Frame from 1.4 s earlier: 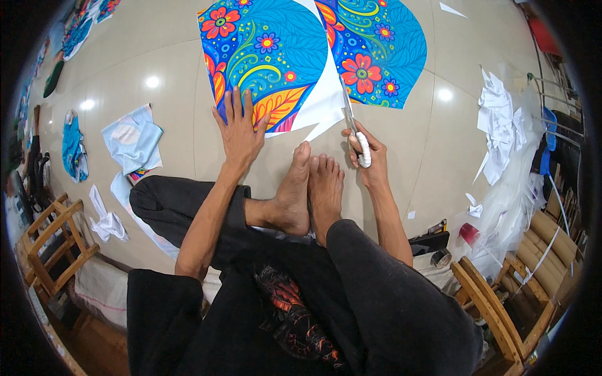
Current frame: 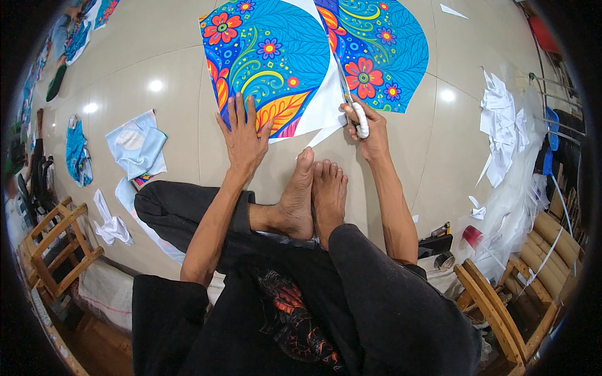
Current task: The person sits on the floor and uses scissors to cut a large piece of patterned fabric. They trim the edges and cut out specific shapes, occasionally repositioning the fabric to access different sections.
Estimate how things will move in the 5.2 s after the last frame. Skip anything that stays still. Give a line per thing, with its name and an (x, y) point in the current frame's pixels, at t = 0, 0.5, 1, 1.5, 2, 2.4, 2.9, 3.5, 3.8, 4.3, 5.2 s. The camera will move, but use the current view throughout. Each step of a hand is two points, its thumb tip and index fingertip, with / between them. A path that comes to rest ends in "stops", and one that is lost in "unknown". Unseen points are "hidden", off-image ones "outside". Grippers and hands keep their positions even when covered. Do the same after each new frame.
scissors with white-wrapped handle: (351, 102) (349, 96) (345, 90) (344, 78) (343, 79) (340, 65) (337, 54) (334, 39) (332, 37) (327, 24) (370, 35)
right hand: (346, 110)/(349, 96) (345, 105)/(347, 91) (342, 98)/(345, 85) (339, 83)/(342, 73) (337, 84)/(341, 73) (336, 72)/(339, 61) (334, 59)/(336, 51) (326, 42)/(330, 36) (325, 40)/(329, 34) (323, 24)/(324, 23) (360, 37)/(373, 26)

